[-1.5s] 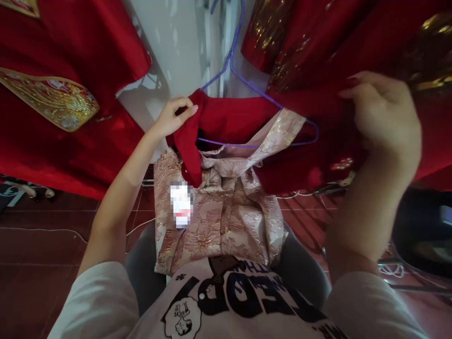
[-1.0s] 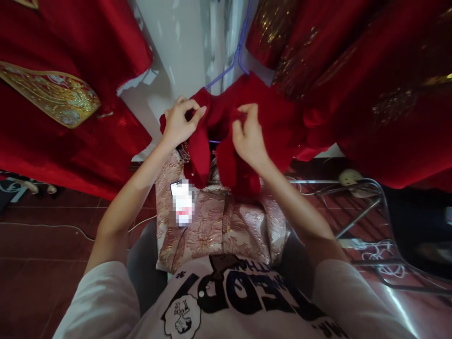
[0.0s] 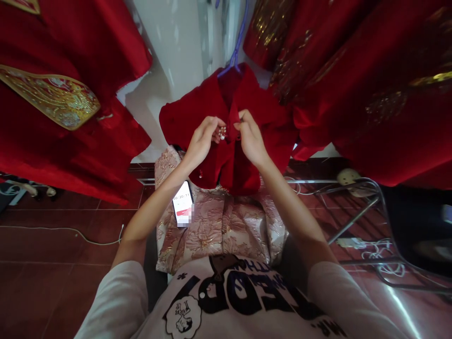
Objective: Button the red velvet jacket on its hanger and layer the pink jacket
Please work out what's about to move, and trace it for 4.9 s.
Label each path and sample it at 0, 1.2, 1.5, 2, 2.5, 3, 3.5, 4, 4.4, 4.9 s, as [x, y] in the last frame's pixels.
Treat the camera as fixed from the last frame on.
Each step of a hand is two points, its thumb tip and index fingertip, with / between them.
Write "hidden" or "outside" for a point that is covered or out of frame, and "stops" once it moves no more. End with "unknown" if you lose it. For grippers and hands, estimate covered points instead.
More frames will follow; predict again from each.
left hand: [220, 119]/[224, 128] [223, 142]/[217, 146] [227, 143]/[219, 146] [222, 140]/[219, 147] [222, 139]/[221, 138] [226, 146]/[228, 139] [217, 152]/[223, 149] [220, 176]/[218, 173] [205, 173]/[209, 168] [198, 163]/[196, 153]
right hand: [231, 116]/[227, 123] [224, 140]/[224, 133] [225, 143]/[225, 133] [224, 144]/[223, 136] [224, 142]/[225, 127] [228, 135]/[231, 123] [238, 159]/[242, 139] [231, 169]/[232, 166] [206, 175]/[215, 163] [216, 167]/[212, 169]

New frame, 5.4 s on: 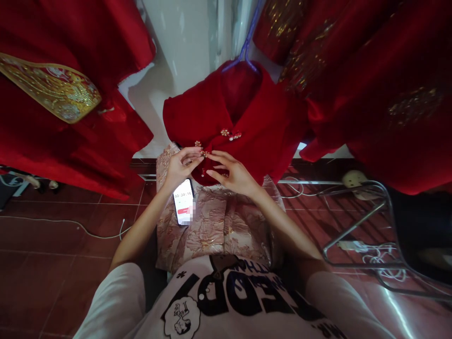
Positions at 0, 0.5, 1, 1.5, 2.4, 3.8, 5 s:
left hand: [202, 160]/[201, 151] [199, 153]/[201, 149] [201, 151]/[198, 147] [203, 181]/[206, 176] [209, 177]/[206, 176] [209, 176]/[211, 175] [197, 149]/[198, 148]
right hand: [208, 172]/[203, 156] [205, 174]/[202, 153] [208, 174]/[201, 159] [224, 176]/[225, 171] [216, 175]/[208, 177] [230, 165]/[222, 163] [233, 163]/[226, 160]

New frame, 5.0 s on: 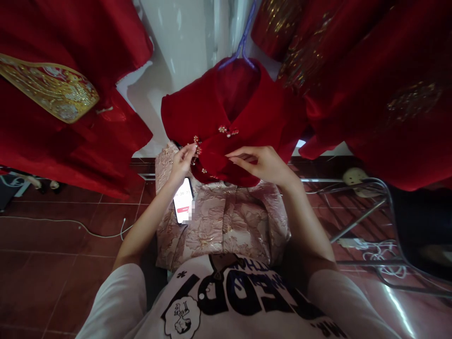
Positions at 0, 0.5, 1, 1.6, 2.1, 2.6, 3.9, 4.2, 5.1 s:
red velvet jacket: [232, 122] [231, 123] [233, 121] [241, 117] [233, 140] [232, 102] [234, 102] [240, 132] [240, 132]
pink brocade garment: [222, 218] [222, 218] [222, 218] [222, 218] [222, 218] [222, 218] [224, 198] stops
left hand: [195, 147]/[197, 147] [198, 145]/[195, 147] [225, 141]/[223, 132] [229, 126]/[227, 124] [224, 123]/[228, 120] [195, 130]/[198, 126] [189, 104]/[179, 95] [154, 96]/[161, 113] [169, 132]/[172, 136]
right hand: [231, 161]/[225, 159] [231, 160]/[225, 157] [236, 157]/[230, 153] [241, 152]/[233, 150] [235, 88]/[234, 73] [237, 127]/[268, 110] [279, 113]/[295, 124] [293, 104]/[294, 108] [293, 147]/[292, 150]

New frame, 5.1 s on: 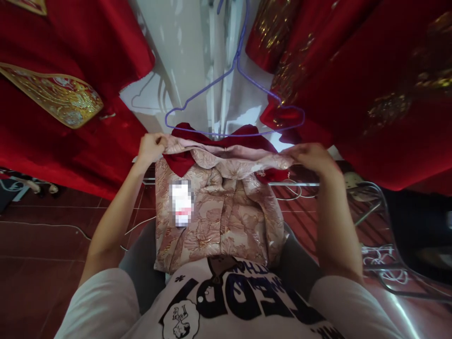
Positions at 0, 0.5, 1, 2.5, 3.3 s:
left hand: [169, 137]/[172, 140] [216, 146]/[217, 151] [216, 149]/[215, 155] [154, 124]/[158, 129] [186, 75]/[191, 94]
right hand: [287, 151]/[286, 154] [313, 123]/[307, 123] [324, 125]/[317, 125] [287, 95]/[285, 101] [278, 101]/[274, 107]

